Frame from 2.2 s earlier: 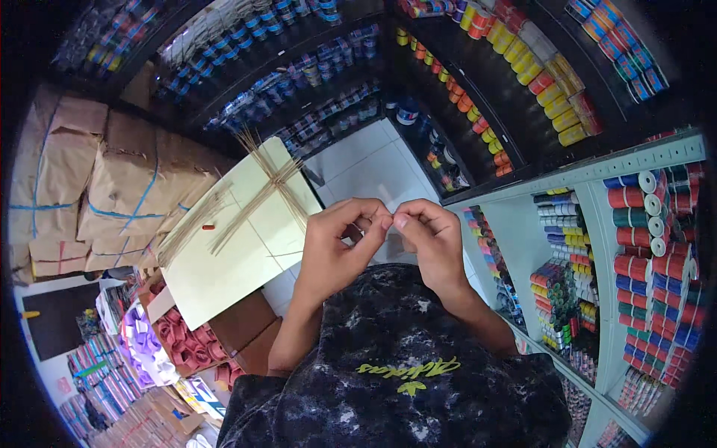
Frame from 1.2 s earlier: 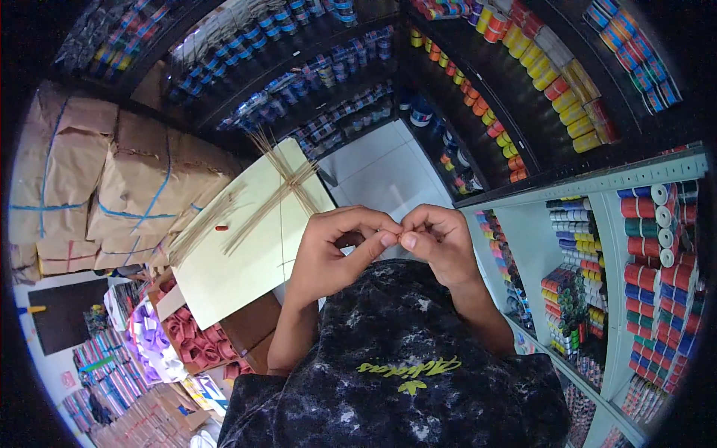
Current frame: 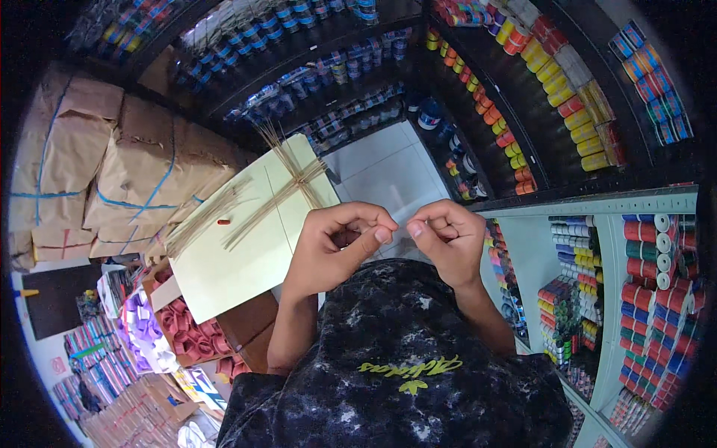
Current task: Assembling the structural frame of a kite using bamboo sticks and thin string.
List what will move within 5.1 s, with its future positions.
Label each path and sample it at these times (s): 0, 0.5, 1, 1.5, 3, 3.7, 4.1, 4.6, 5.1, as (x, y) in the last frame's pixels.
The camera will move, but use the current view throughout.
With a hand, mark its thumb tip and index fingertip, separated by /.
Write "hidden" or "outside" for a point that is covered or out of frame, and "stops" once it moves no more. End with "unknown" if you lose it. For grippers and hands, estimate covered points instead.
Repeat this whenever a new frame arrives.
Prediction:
cross-shaped bamboo kite frame with thin string tied on: (289, 246) (287, 248) (273, 266) (266, 273) (291, 246) (278, 265) (280, 256) stops
left hand: (385, 233)/(391, 225) (382, 240)/(388, 232) (383, 241)/(384, 241) (377, 251)/(384, 249) (372, 249)/(374, 240) (375, 248)/(376, 246) stops
right hand: (409, 226)/(414, 220) (403, 226)/(407, 221) (399, 229)/(403, 218) (394, 234)/(398, 223) (386, 245)/(387, 216) (389, 240)/(403, 222) (393, 232)/(406, 219) (387, 242)/(399, 221) (388, 236)/(405, 225)

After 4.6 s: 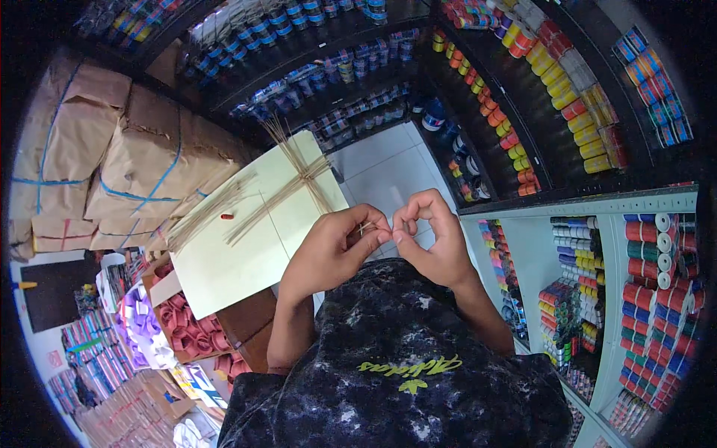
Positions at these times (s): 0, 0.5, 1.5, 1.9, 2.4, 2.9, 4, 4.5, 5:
cross-shaped bamboo kite frame with thin string tied on: (285, 249) (284, 250) (285, 242) (271, 209) (248, 270) (276, 263) (309, 226) (308, 215) (339, 163)
left hand: (383, 236)/(383, 233) (385, 236)/(382, 234) (373, 254)/(377, 239) (342, 231)/(342, 232) (197, 210)/(203, 228) (241, 206)/(248, 218) (425, 251)/(427, 197) (429, 249)/(452, 191) (350, 191)/(342, 180)
right hand: (395, 236)/(407, 215) (396, 229)/(413, 218) (409, 221)/(413, 211) (404, 228)/(399, 225) (454, 201)/(451, 201) (475, 233)/(480, 226) (438, 222)/(433, 220) (431, 232)/(428, 233) (455, 223)/(451, 224)

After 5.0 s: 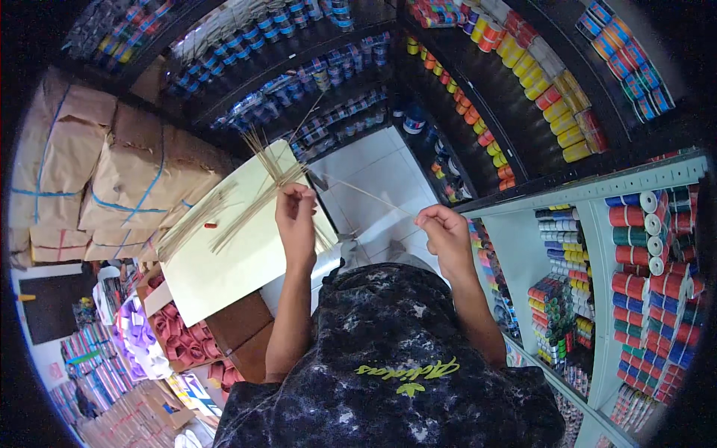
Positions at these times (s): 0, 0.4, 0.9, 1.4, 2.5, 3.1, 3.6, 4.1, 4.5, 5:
cross-shaped bamboo kite frame with thin string tied on: (303, 167) (298, 129) (282, 102) (342, 87) (362, 80) (360, 85) (367, 87) (367, 90) (373, 92) (374, 93)
left hand: (313, 193)/(306, 184) (305, 137)/(313, 135) (294, 109)/(297, 105) (353, 110)/(357, 101) (368, 113)/(379, 104) (371, 128)/(383, 118) (375, 139)/(388, 131) (376, 141)/(389, 132) stops
right hand: (420, 220)/(416, 221) (421, 231)/(419, 233) (446, 244)/(448, 233) (419, 223)/(424, 220) (378, 115)/(379, 103) (379, 116)/(379, 106) (384, 117)/(383, 105) (381, 118)/(385, 109) (380, 127)/(388, 115) (388, 121)/(387, 114)

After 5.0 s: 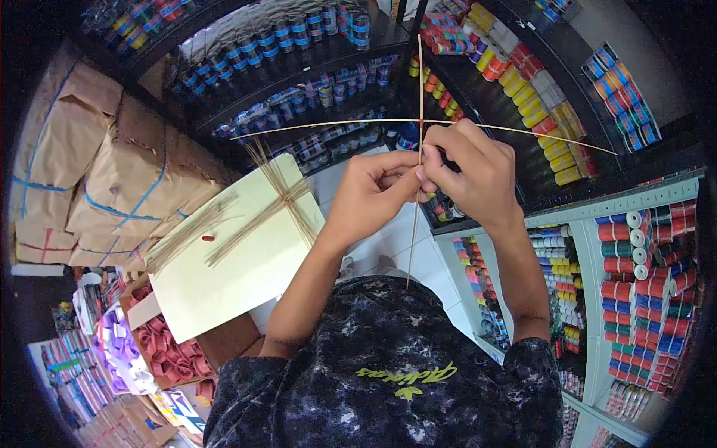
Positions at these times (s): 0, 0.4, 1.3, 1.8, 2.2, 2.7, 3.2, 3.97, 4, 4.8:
cross-shaped bamboo kite frame with thin string tied on: (421, 122) (423, 124) (424, 127) (424, 127) (425, 127) (348, 122) (347, 123) (344, 125) (346, 125) (335, 128)
left hand: (424, 170)/(432, 161) (424, 171)/(434, 164) (424, 174)/(435, 169) (424, 176)/(433, 167) (425, 174)/(434, 165) (368, 159)/(374, 153) unknown
right hand: (434, 150)/(436, 144) (429, 152)/(438, 146) (432, 155)/(440, 149) (430, 158)/(435, 145) (430, 155)/(438, 146) (467, 144)/(473, 137) (475, 128)/(478, 120) (448, 137)/(450, 130) (446, 136)/(449, 130) (496, 126)/(499, 119)

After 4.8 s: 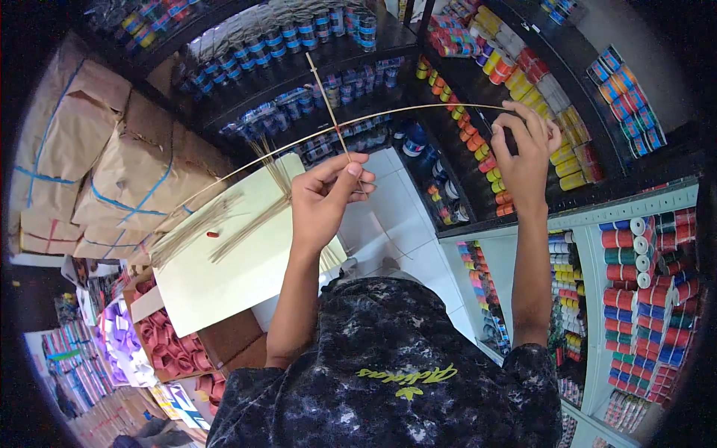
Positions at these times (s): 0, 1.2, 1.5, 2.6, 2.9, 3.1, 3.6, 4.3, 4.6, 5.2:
cross-shaped bamboo kite frame with thin string tied on: (337, 128) (335, 205) (305, 244) (350, 245) (358, 252) (359, 253) (357, 244) (329, 222) (326, 218) (316, 212)
left hand: (354, 165)/(364, 158) (402, 187)/(412, 176) (394, 197)/(404, 187) (424, 202)/(432, 203) (433, 199)/(438, 201) (435, 200)/(438, 203) (435, 207)/(438, 210) (434, 208)/(434, 212) (432, 201)/(434, 206) (428, 217)/(428, 218)
right hand: (499, 129)/(502, 121) (446, 188)/(448, 179) (444, 191)/(446, 182) (438, 207)/(437, 193) (445, 205)/(444, 193) (448, 207)/(448, 196) (450, 211)/(456, 204) (446, 207)/(448, 203) (446, 209)/(447, 204) (447, 213)/(448, 205)

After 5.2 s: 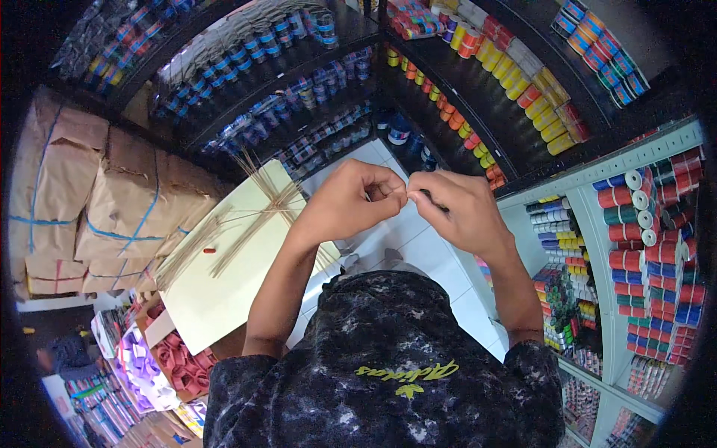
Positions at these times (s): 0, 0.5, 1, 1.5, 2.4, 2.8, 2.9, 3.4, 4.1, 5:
cross-shaped bamboo kite frame with thin string tied on: (287, 213) (283, 220) (294, 202) (289, 221) (288, 238) (282, 252) (284, 251) (285, 250) (294, 250) (304, 248)
right hand: (418, 194)/(417, 186) (415, 203)/(415, 194) (414, 200)/(415, 194) (420, 201)/(420, 193) (416, 211)/(416, 202) (409, 212)/(411, 206) (411, 214)/(412, 207) (413, 214)/(414, 206) (413, 206)/(415, 203) (410, 206)/(408, 200)

